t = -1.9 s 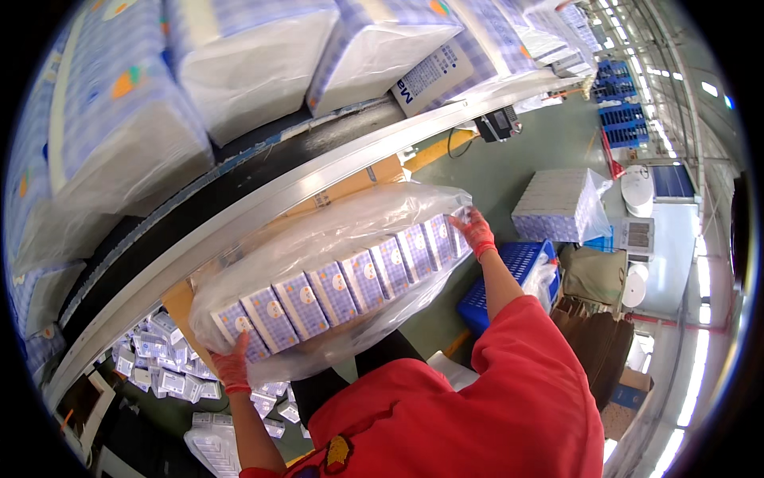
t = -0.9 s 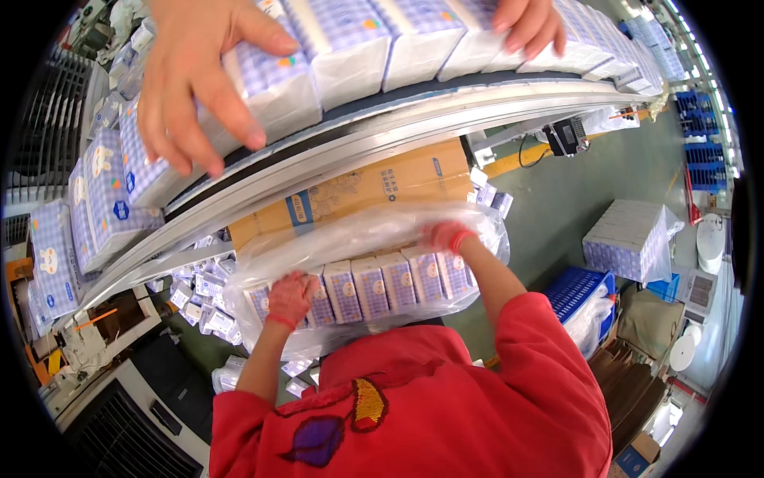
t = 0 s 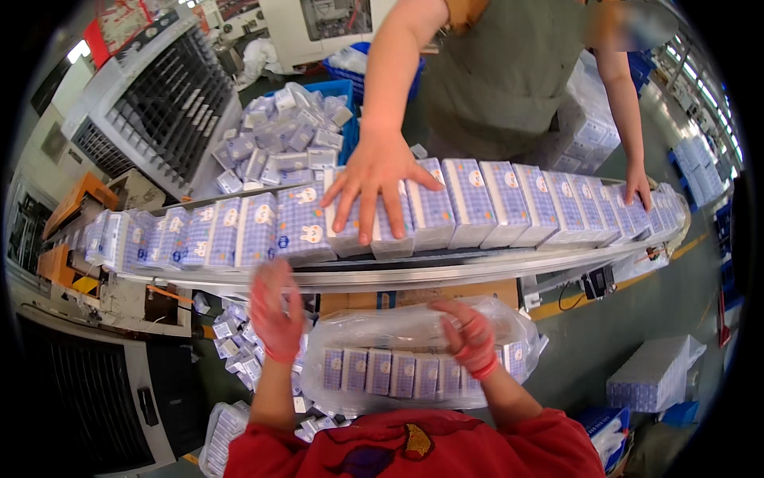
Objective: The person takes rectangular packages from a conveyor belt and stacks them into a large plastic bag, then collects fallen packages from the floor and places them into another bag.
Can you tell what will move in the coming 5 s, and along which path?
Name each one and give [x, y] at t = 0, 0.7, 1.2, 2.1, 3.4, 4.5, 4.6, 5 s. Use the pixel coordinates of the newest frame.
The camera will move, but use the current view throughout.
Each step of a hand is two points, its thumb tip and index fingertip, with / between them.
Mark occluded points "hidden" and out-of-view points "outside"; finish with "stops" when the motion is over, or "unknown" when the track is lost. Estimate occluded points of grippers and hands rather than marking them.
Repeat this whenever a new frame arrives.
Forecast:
large clear plastic bag: [420, 353] [420, 353] [420, 353] [420, 353] [420, 353] [438, 349] [439, 348] [436, 358]
row of six purple checked tissue packs: [328, 221] [275, 213] [271, 218] [284, 204] [444, 339] [439, 343] [433, 343] [445, 340]
left hand: [293, 288]/[287, 269] [232, 218]/[213, 210] [211, 230]/[194, 217] [206, 216]/[192, 193] [399, 348]/[369, 324] [497, 348]/[497, 320] [501, 346]/[498, 320] [383, 331]/[364, 316]
right hand: [440, 322]/[435, 304] [313, 208]/[352, 167] [345, 215]/[356, 190] [330, 215]/[394, 170] [491, 336]/[515, 315] [514, 324]/[519, 318] [515, 323]/[522, 316] [510, 370]/[533, 354]

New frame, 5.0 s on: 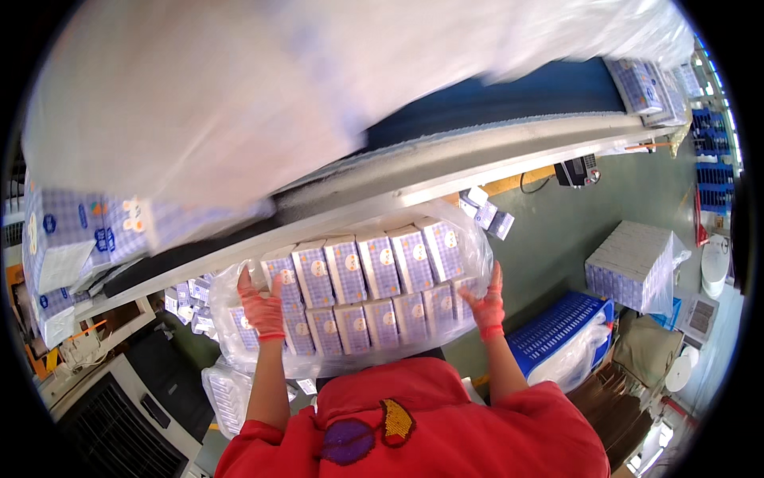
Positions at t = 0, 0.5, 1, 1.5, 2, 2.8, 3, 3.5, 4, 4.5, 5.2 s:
row of six purple checked tissue packs: [362, 266] [391, 256] [384, 267] stops
row of four purple checked tissue packs: hidden hidden hidden [221, 97] [268, 83] [240, 317] [255, 290] [253, 273] [254, 274] [255, 270] [252, 277]
purple tissue pack with rabbit print: hidden [152, 103] [152, 103] [134, 128] [75, 164] [75, 164] [75, 164] [75, 164] hidden hidden hidden
left hand: [277, 277]/[250, 265] [316, 265]/[297, 259] unknown
right hand: [462, 289]/[491, 264] [464, 260]/[471, 247] unknown

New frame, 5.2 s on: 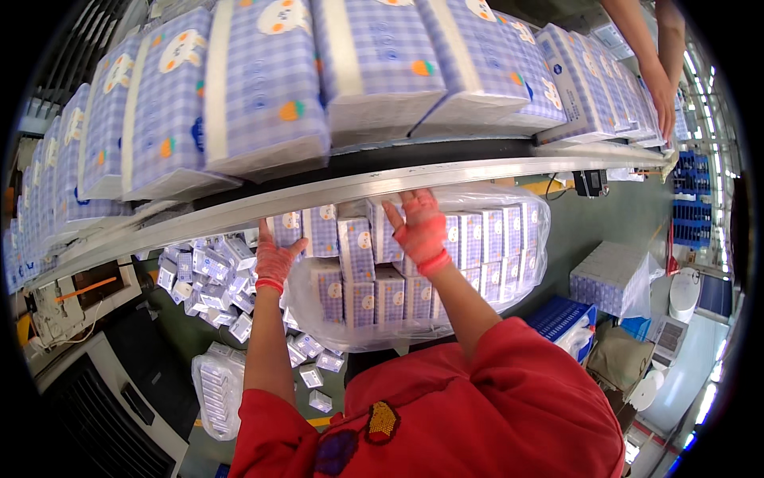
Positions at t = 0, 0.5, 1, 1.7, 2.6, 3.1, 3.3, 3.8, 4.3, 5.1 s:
large clear plastic bag: [418, 272] [418, 272] [415, 270] [424, 265] [421, 257] [415, 259] [416, 261] [419, 255] stops
row of four purple checked tissue packs: [337, 237] [325, 239] [324, 244] [319, 247] [350, 236] [350, 245] [344, 245] [351, 245] [354, 246] [366, 248]
single purple checked tissue pack: hidden hidden hidden hidden hidden hidden hidden hidden [419, 231] [493, 266]
left hand: [304, 242]/[267, 212] [308, 243]/[275, 215] [284, 254]/[281, 246] [316, 249]/[318, 235] [292, 225]/[288, 215] [279, 220]/[276, 213] [289, 226]/[284, 216] [324, 259]/[299, 235] [340, 254]/[291, 232] [330, 261]/[290, 235]
right hand: [381, 220]/[388, 212] [289, 195]/[291, 186] [278, 227]/[285, 214] [316, 225]/[323, 211] [311, 218]/[318, 207] [303, 244]/[307, 221] [303, 239]/[305, 218] [331, 200]/[335, 191] [437, 223]/[438, 200] [479, 281]/[520, 258]

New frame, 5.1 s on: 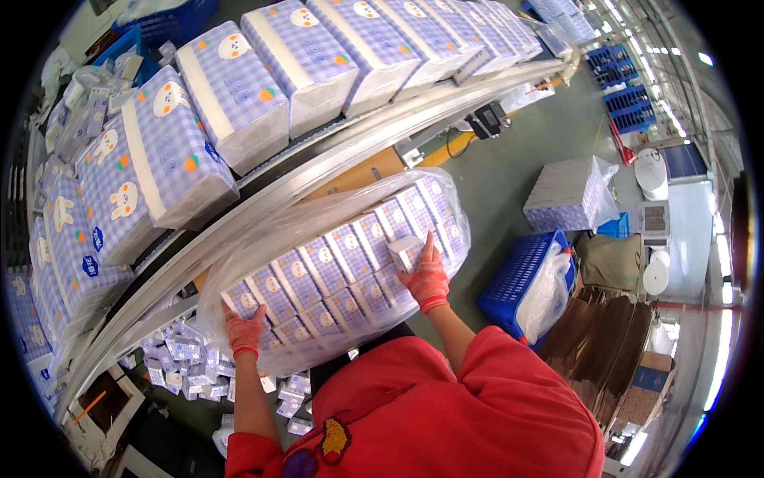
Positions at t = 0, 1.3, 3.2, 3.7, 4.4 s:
large clear plastic bag: [334, 269] [334, 269] [334, 269] [334, 269] [380, 252]
single purple checked tissue pack: [408, 253] [373, 236] [405, 278] [384, 274] hidden
left hand: [262, 310]/[221, 301] [370, 265]/[365, 247] [386, 311]/[388, 297] [374, 325]/[381, 305] [425, 247]/[413, 207]
right hand: [400, 273]/[433, 233] [378, 235]/[396, 216] [410, 283]/[425, 250] [386, 289]/[385, 263] [438, 215]/[433, 208]

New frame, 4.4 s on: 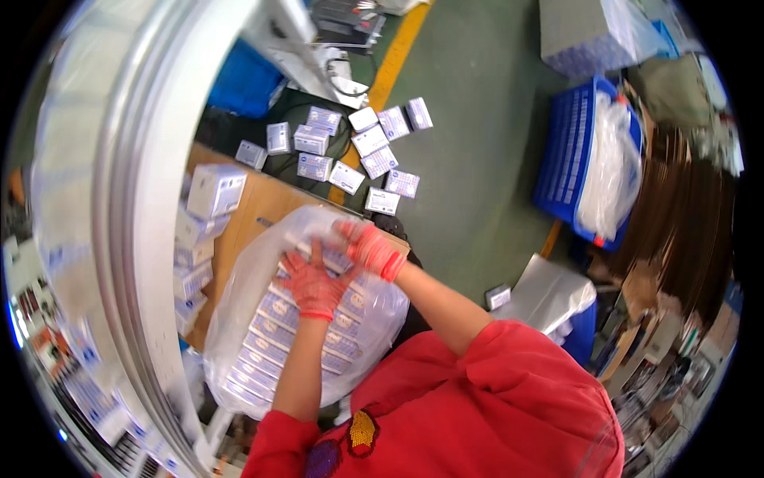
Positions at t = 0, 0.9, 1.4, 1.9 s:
large clear plastic bag: [304, 311] [294, 316] [312, 295] [265, 372]
left hand: [353, 275]/[313, 239] [322, 285]/[306, 267] [268, 380]/[267, 386] [261, 404]/[252, 404]
right hand: [330, 249]/[331, 231] [339, 274]/[325, 236] [283, 355]/[273, 351] [276, 379]/[257, 378]

